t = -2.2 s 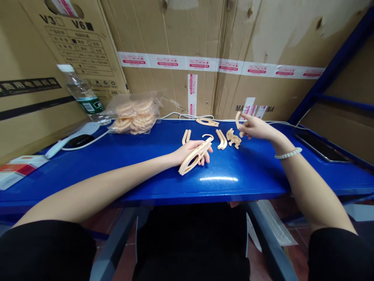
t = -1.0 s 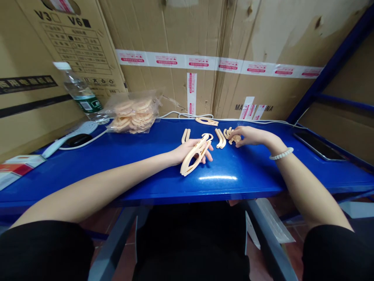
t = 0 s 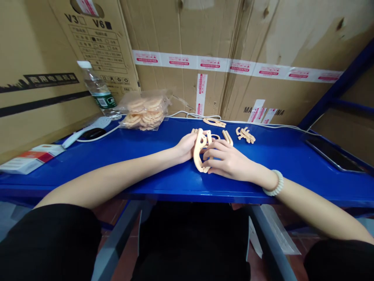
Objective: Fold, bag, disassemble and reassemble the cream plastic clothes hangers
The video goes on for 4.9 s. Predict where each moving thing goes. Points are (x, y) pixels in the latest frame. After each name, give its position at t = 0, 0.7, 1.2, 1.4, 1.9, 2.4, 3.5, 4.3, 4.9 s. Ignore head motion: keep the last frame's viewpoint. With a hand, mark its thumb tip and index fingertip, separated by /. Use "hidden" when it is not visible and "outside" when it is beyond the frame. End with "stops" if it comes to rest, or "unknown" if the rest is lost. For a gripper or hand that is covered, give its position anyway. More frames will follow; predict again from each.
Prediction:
cream plastic folding hanger: (201, 151) (196, 138) (194, 140) (205, 145) (205, 147) (205, 147) (207, 146) (207, 139) (203, 143)
curved cream hanger arm: hidden (225, 135) (245, 130) (256, 121) (233, 141) (229, 142) hidden hidden hidden
small cream hanger clip: hidden hidden hidden hidden hidden hidden hidden (214, 144) (229, 150)
left hand: (204, 130)/(212, 133) (200, 129)/(201, 137) (196, 131)/(196, 141) (209, 137)/(207, 147) (210, 141)/(209, 148) (209, 141)/(209, 149) (211, 140)/(210, 146) (211, 137)/(210, 141) (206, 139)/(207, 138)
right hand: (205, 169)/(205, 168) (210, 150)/(213, 151) (216, 146)/(215, 151) (231, 132)/(230, 131) (237, 145)/(232, 148) (229, 151)/(226, 143) (218, 138)/(213, 136) (220, 135)/(218, 138) (218, 136)/(216, 140)

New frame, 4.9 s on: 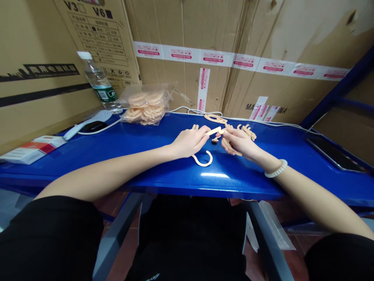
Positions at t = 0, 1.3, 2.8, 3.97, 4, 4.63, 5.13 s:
cream plastic folding hanger: (205, 138) (197, 148) (206, 131) (186, 114) (184, 114) (189, 138) (198, 131)
small cream hanger clip: (230, 146) (231, 137) hidden hidden hidden hidden hidden
left hand: (207, 135)/(208, 134) (211, 133)/(208, 141) (196, 119)/(196, 106) (203, 131)/(202, 132) (202, 129)/(201, 129) (192, 144)/(196, 139) (203, 139)/(205, 136)
right hand: (220, 131)/(218, 136) (224, 126)/(227, 137) (212, 146)/(213, 144) (215, 140)/(214, 140) (215, 139)/(215, 139) (213, 140)/(210, 138) (232, 129)/(230, 129)

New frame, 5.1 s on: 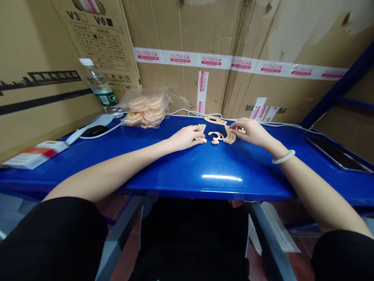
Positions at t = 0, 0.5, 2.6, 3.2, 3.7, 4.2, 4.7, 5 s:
cream plastic folding hanger: (215, 120) (215, 120) (215, 120) (215, 120) (216, 115) (215, 123) (222, 135) (212, 146)
right hand: (231, 130)/(229, 131) (228, 140)/(227, 137) (229, 120)/(225, 119) (222, 124)/(221, 121) (224, 113)/(223, 112) (227, 121)/(227, 119) (226, 132)/(225, 131) (221, 138)/(220, 136)

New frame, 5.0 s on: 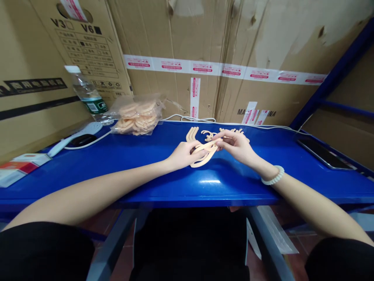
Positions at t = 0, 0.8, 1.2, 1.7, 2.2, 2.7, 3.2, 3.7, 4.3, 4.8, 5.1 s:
cream plastic folding hanger: (204, 154) (194, 144) (202, 148) (200, 151) (197, 157) (191, 163) (192, 166) (192, 167) (191, 159) (197, 155) (197, 155)
small cream hanger clip: hidden hidden (212, 131) (218, 131) (226, 132) (225, 141) (223, 141) (224, 149) (251, 109) (246, 130) hidden
left hand: (207, 151)/(203, 152) (192, 128)/(190, 137) (203, 141)/(200, 146) (205, 149)/(203, 148) (207, 145)/(202, 151) (211, 155)/(210, 154) (208, 150)/(203, 161) (207, 153)/(202, 163) (206, 143)/(205, 152) (201, 142)/(203, 142) (199, 142)/(204, 141)
right hand: (214, 143)/(213, 141) (210, 151)/(217, 151) (216, 149)/(220, 144) (212, 152)/(214, 149) (213, 150)/(217, 144) (209, 153)/(209, 151) (209, 149)/(210, 151) (215, 148)/(210, 156) (238, 119)/(232, 113) (247, 134)/(244, 131) (243, 129)/(239, 127)

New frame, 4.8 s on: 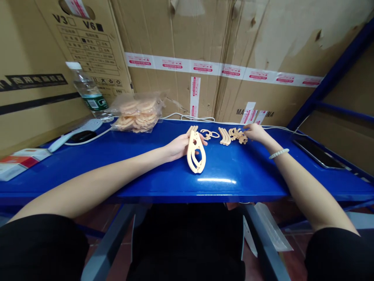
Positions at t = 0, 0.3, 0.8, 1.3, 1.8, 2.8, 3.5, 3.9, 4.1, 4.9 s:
cream plastic folding hanger: (196, 152) (196, 152) (195, 150) (198, 143) (193, 141) (192, 143) (191, 142) (190, 141) (199, 145) (196, 142)
curved cream hanger arm: hidden hidden hidden hidden (220, 141) (220, 135) (221, 134) (221, 136) hidden hidden
left hand: (201, 140)/(202, 139) (199, 140)/(203, 139) (195, 129)/(204, 133) (202, 142)/(203, 142) (195, 134)/(196, 139) (193, 134)/(195, 141) (193, 132)/(195, 140) (193, 139)/(195, 136) (204, 144)/(203, 140) (202, 138)/(200, 140)
right hand: (245, 133)/(243, 130) (241, 128)/(238, 126) (201, 165)/(199, 165) (205, 153)/(202, 154) (209, 151)/(206, 150) (220, 139)/(215, 139) (219, 140)/(217, 140) (219, 140)/(217, 136) (213, 143)/(212, 137) (214, 137)/(213, 136)

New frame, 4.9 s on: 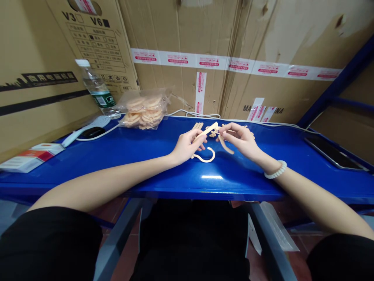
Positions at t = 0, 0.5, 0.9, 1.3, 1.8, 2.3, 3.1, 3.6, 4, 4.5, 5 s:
cream plastic folding hanger: (202, 139) (200, 148) (200, 149) (192, 152) (192, 152) (197, 146) (204, 143) (189, 136) (184, 123) (193, 133) (194, 131)
small cream hanger clip: (224, 144) (225, 151) (221, 152) (231, 141) (242, 129) hidden hidden hidden hidden hidden hidden
cream hanger hook: hidden hidden hidden hidden hidden hidden (217, 140) (217, 137) (227, 136) (219, 131) (217, 130)
left hand: (208, 136)/(206, 138) (208, 144)/(209, 140) (204, 145)/(202, 147) (206, 139)/(204, 146) (200, 136)/(202, 139) (196, 131)/(197, 132) (205, 143)/(211, 134) (205, 148)/(205, 149) (203, 139)/(205, 138) (192, 137)/(195, 138) (195, 141)/(200, 139)
right hand: (221, 134)/(220, 133) (214, 144)/(216, 149) (212, 146)/(215, 154) (222, 130)/(223, 137) (246, 129)/(240, 131) (232, 130)/(225, 117) (216, 146)/(213, 144) (212, 151)/(213, 151) (218, 138)/(218, 136) (219, 133)/(216, 132) (243, 137)/(237, 129)

